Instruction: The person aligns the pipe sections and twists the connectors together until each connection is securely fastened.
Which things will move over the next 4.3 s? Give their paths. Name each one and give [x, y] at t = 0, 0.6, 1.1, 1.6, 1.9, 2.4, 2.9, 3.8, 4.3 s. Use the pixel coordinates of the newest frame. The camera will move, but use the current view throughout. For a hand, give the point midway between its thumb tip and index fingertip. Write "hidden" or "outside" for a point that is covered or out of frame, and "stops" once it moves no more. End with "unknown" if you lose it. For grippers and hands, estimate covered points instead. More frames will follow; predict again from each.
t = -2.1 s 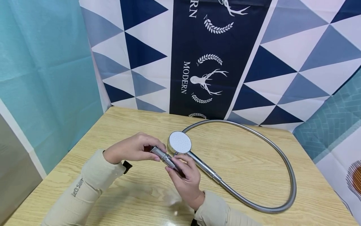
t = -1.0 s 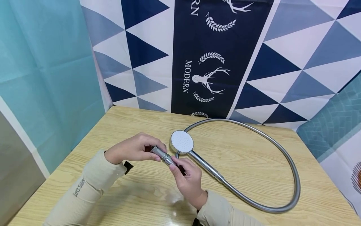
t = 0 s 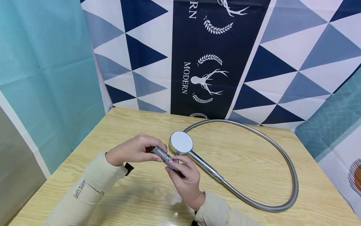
right hand: [172, 164] [176, 164] [177, 160] [179, 157] [177, 163] [175, 164] [176, 161] [175, 166] [175, 162]

